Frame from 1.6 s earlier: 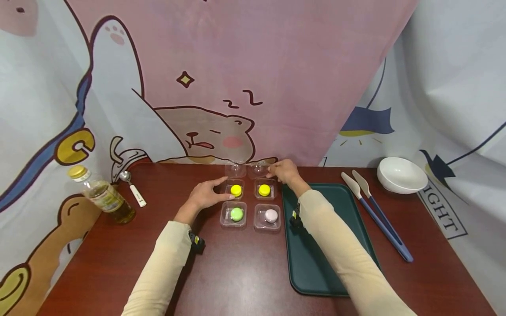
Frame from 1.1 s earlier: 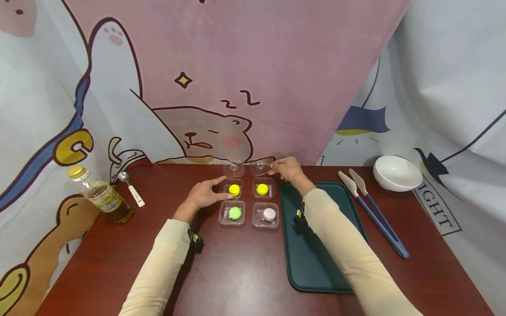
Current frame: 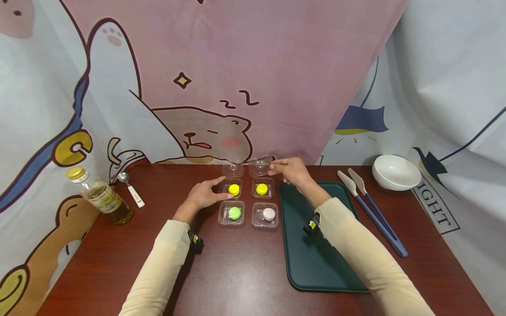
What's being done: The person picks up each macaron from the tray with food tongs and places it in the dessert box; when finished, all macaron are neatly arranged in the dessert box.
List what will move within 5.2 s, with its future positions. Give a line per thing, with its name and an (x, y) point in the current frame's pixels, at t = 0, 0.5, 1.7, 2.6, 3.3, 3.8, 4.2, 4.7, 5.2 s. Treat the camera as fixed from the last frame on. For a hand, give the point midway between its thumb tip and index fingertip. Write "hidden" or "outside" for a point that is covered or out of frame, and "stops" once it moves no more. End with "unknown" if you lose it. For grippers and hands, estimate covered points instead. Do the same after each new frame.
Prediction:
clear plastic dessert box lid: (260, 167) (253, 166) (237, 166) (236, 168) (232, 173) (232, 175) (230, 182) (230, 185) (231, 187)
left hand: (233, 186) (233, 186) (229, 166) (233, 167) (230, 170) (228, 176) (227, 180) (227, 185) (228, 187)
right hand: (276, 166) (268, 165) (255, 167) (249, 166) (246, 172) (244, 175) (242, 181) (242, 186) (241, 187)

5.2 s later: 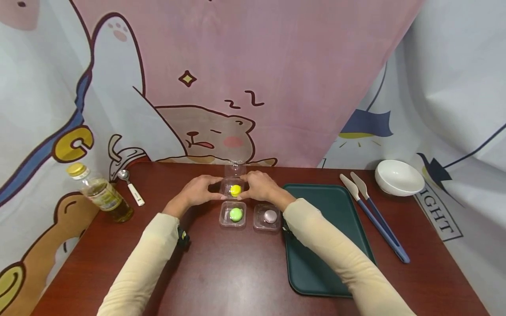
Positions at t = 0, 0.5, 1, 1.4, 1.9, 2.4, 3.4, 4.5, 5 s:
left hand: (230, 187) (230, 188) (232, 188) (232, 188) (233, 189) (231, 189) (227, 185) (231, 173) (232, 172)
right hand: (243, 188) (244, 189) (245, 192) (246, 194) (247, 195) (247, 196) (245, 187) (281, 181) (279, 183)

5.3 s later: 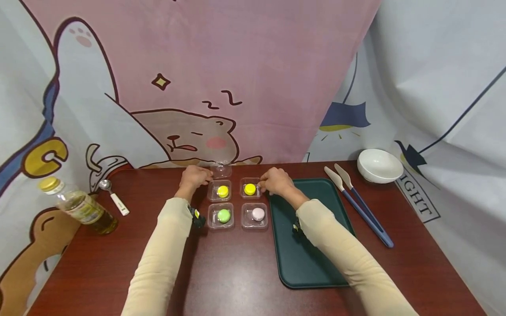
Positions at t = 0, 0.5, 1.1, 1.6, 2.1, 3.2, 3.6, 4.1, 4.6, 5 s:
clear plastic dessert box lid: (221, 170) (220, 169) (219, 169) (230, 162) (247, 164) (253, 163) (253, 164) (251, 165) (250, 170) (250, 173)
left hand: (216, 173) (213, 173) (212, 170) (223, 163) (239, 165) (250, 165) (253, 167) stops
right hand: (264, 183) (264, 183) (264, 182) (266, 174) (266, 164) (267, 158) (266, 158) (264, 164) (264, 169) (264, 173)

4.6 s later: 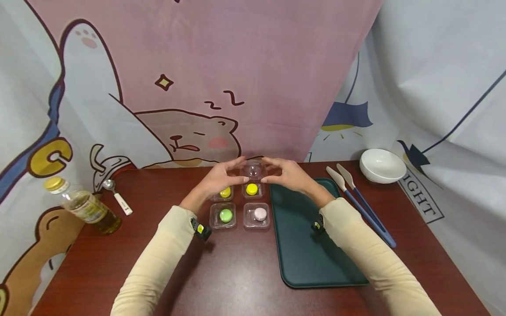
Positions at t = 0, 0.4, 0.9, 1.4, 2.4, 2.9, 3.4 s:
clear plastic dessert box lid: (252, 170) (253, 173) (254, 177) (253, 185) stops
left hand: (252, 167) (253, 171) (252, 177) (251, 183) (250, 187) stops
right hand: (266, 169) (266, 173) (267, 176) (266, 183) (265, 186) stops

